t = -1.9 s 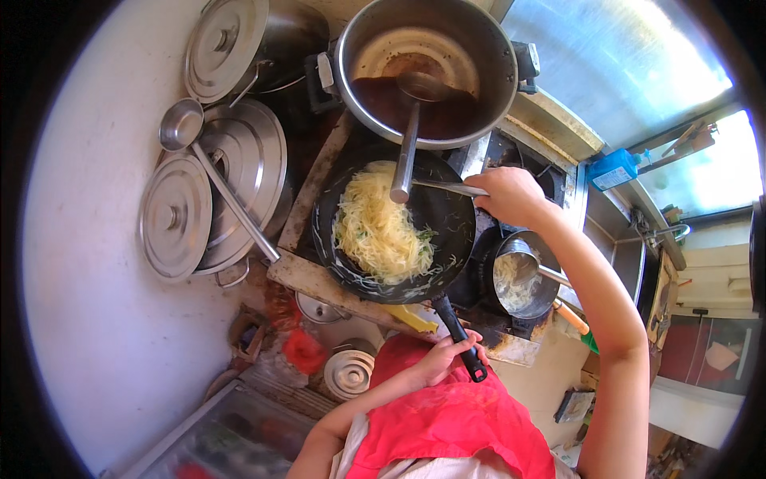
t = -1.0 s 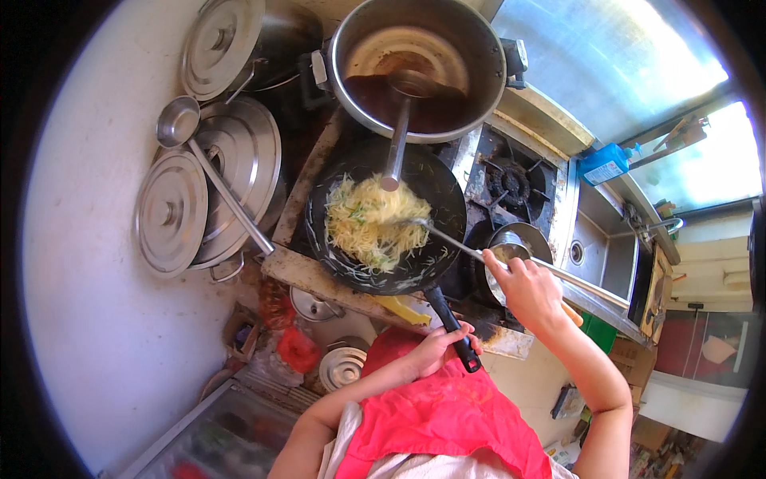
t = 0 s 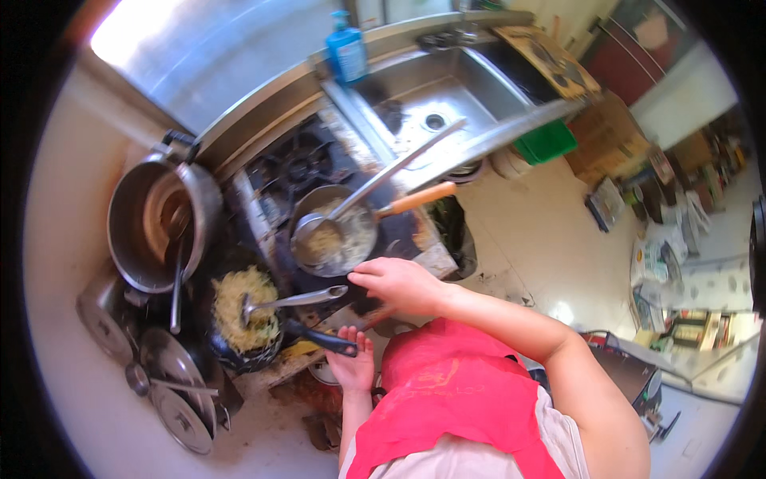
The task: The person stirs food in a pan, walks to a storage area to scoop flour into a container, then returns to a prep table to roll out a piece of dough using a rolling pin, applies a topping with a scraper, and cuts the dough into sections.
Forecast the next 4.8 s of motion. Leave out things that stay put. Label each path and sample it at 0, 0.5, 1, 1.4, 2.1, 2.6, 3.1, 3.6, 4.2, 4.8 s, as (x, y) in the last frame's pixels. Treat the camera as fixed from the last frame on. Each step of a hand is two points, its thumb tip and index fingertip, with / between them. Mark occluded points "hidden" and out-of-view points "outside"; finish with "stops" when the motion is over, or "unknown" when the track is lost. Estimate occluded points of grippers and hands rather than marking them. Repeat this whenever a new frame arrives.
dark phone stand with round base: hidden (561, 78) (561, 78) (561, 78) (571, 83) (689, 213) (714, 276) (720, 329) (722, 328) (712, 347)
left hand: (325, 341)/(344, 329) (562, 292)/(562, 262) (604, 229)/(603, 218) (559, 86)/(542, 77) (575, 90)/(566, 75) (686, 213)/(693, 209) (713, 277)/(717, 276) (719, 330)/(723, 332) (724, 331)/(725, 325) (712, 350)/(715, 345)
right hand: (376, 297)/(354, 276) (576, 268)/(555, 271) (676, 281)/(665, 254) (659, 260)/(649, 255) (673, 231)/(666, 231) (696, 248)/(692, 249) (718, 308)/(715, 317) (740, 350)/(734, 355) unknown

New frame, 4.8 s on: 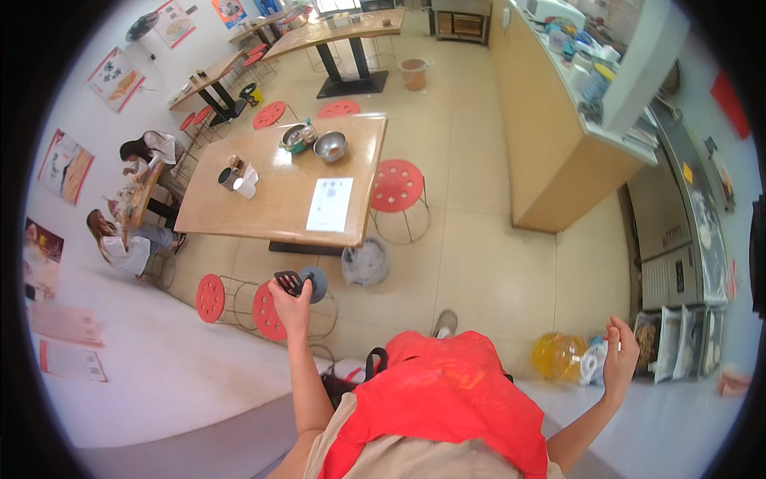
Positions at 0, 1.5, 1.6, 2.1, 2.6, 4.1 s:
left hand: (307, 281)/(286, 277) (419, 157)/(403, 149) (448, 166)/(433, 158) (584, 222)/(577, 225) (661, 224)/(659, 222) (682, 226)/(685, 215)
right hand: (614, 328)/(613, 320) (540, 281)/(537, 292) (560, 282)/(552, 291) (615, 279)/(607, 282) (639, 321)/(635, 319) (721, 272)/(721, 274)

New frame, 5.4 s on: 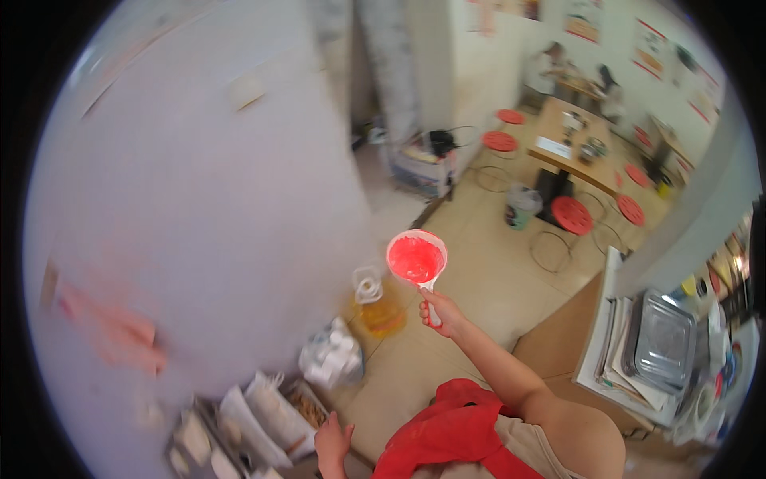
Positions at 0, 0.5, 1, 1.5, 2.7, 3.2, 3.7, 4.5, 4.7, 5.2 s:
red plastic scoop: (418, 261) (518, 221) (510, 171) (461, 127) (346, 67) (385, 63) (384, 73) (394, 76) (393, 82) (387, 82)
left hand: (354, 428)/(334, 417) (397, 290)/(385, 277) (409, 181)/(403, 173) (391, 151)/(381, 146) (318, 63)/(310, 64) (283, 80)/(275, 83) (284, 81)/(282, 84) (382, 88)/(383, 93) (395, 96)/(395, 100) (388, 91)/(389, 94)
right hand: (422, 289)/(422, 295) (509, 242)/(509, 248) (500, 195)/(500, 198) (458, 145)/(458, 148) (351, 78)/(352, 81) (393, 66)/(394, 68) (390, 79)/(390, 82) (387, 91)/(385, 92) (381, 96)/(379, 97) (373, 92)/(371, 92)

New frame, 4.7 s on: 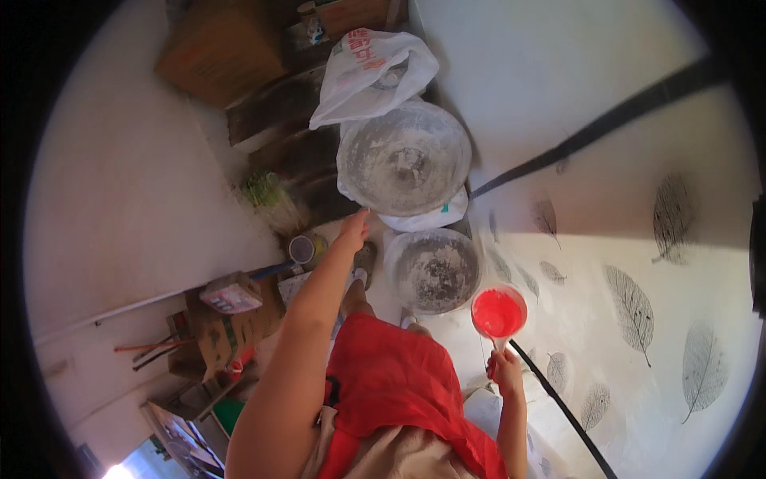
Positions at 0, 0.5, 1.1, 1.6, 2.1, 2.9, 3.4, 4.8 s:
red plastic scoop: (499, 315) (452, 312) (445, 271) (437, 272) (424, 205) (386, 141) (376, 156) (391, 151)
flour-dusted metal basin: (405, 158) (388, 164) (367, 40) (380, 48) (374, 57) stops
white flour sack: (425, 216) (425, 216) (425, 216) (425, 216) (396, 187) (381, 160) (371, 157) (398, 152)
left hand: (366, 210)/(364, 212) (345, 219)/(347, 219) (338, 79)/(340, 84) (364, 81)/(367, 85) (360, 185)/(360, 178) (332, 124)/(331, 118) (324, 134)/(327, 133) (350, 146)/(357, 138)
right hand: (494, 351)/(492, 356) (447, 348)/(444, 352) (433, 314)/(430, 318) (421, 312)/(416, 316) (417, 246)/(420, 245) (413, 168)/(409, 152) (382, 170)/(387, 157) (393, 188)/(391, 185)

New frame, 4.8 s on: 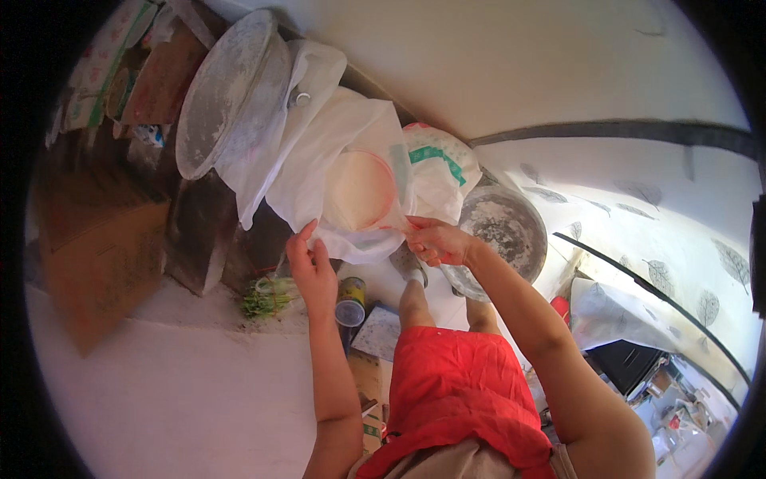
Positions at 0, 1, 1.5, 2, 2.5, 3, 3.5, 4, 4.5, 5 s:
red plastic scoop: (361, 193) (631, 341) (674, 288) (717, 255) (715, 250) (715, 260) (714, 277) (714, 284) (708, 289) (708, 293)
white flour sack: (365, 180) (525, 252) (525, 252) hidden hidden hidden hidden hidden hidden hidden
left hand: (318, 242)/(314, 224) (653, 384)/(665, 374) (699, 374)/(716, 367) (735, 325)/(730, 334) (715, 200)/(712, 199) (713, 183)/(711, 182) (720, 219)/(718, 218) (721, 219)/(719, 218) (718, 236)/(717, 235) (716, 243)/(714, 246)
right hand: (407, 236)/(399, 231) (611, 385)/(610, 376) (661, 329)/(659, 325) (709, 280)/(708, 277) (708, 257)/(708, 257) (710, 261)/(710, 261) (711, 272)/(711, 273) (712, 281)/(712, 281) (706, 288)/(706, 288) (708, 266)/(708, 270)

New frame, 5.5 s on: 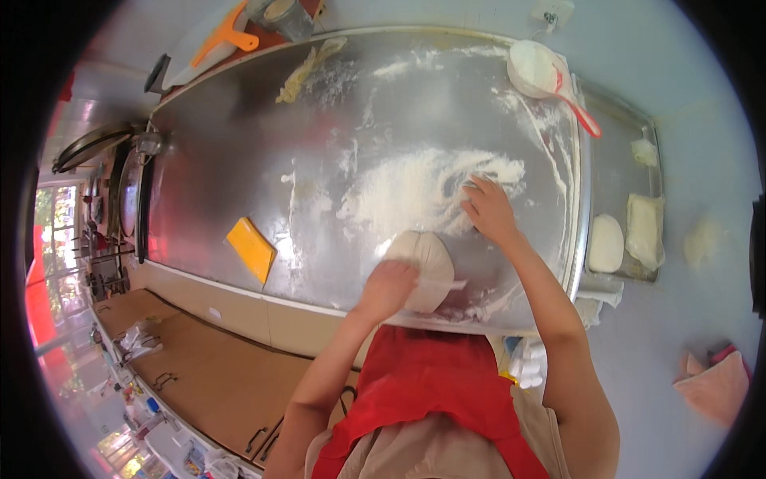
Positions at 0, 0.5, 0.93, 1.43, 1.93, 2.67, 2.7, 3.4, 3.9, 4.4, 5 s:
round piece of dough: (419, 269) (418, 270) (426, 280) (433, 276) (433, 283) (428, 284) (428, 284) (429, 278) (428, 274) (425, 219) (418, 219)
thin clear plastic bag: (424, 274) (424, 280) (431, 279) (437, 276) (436, 285) (413, 285) (412, 285) (441, 280) (429, 271) (426, 223) (420, 179)
left hand: (414, 284)/(413, 276) (416, 284)/(416, 273) (417, 288)/(420, 271) (398, 279)/(405, 267) (393, 268)/(387, 273) (358, 271)/(362, 269) (358, 273)/(362, 271) (446, 324)/(457, 315) (389, 267)/(411, 241) (394, 219)/(394, 226) (378, 186)/(391, 195)
right hand: (468, 204)/(468, 191) (429, 291)/(431, 282) (488, 276)/(493, 273) (477, 284)/(482, 282) (474, 305)/(478, 298) (372, 315)/(364, 295) (380, 318)/(372, 300) (456, 298)/(466, 263) (445, 307)/(458, 264) (456, 227)/(456, 225) (466, 169)/(463, 160)

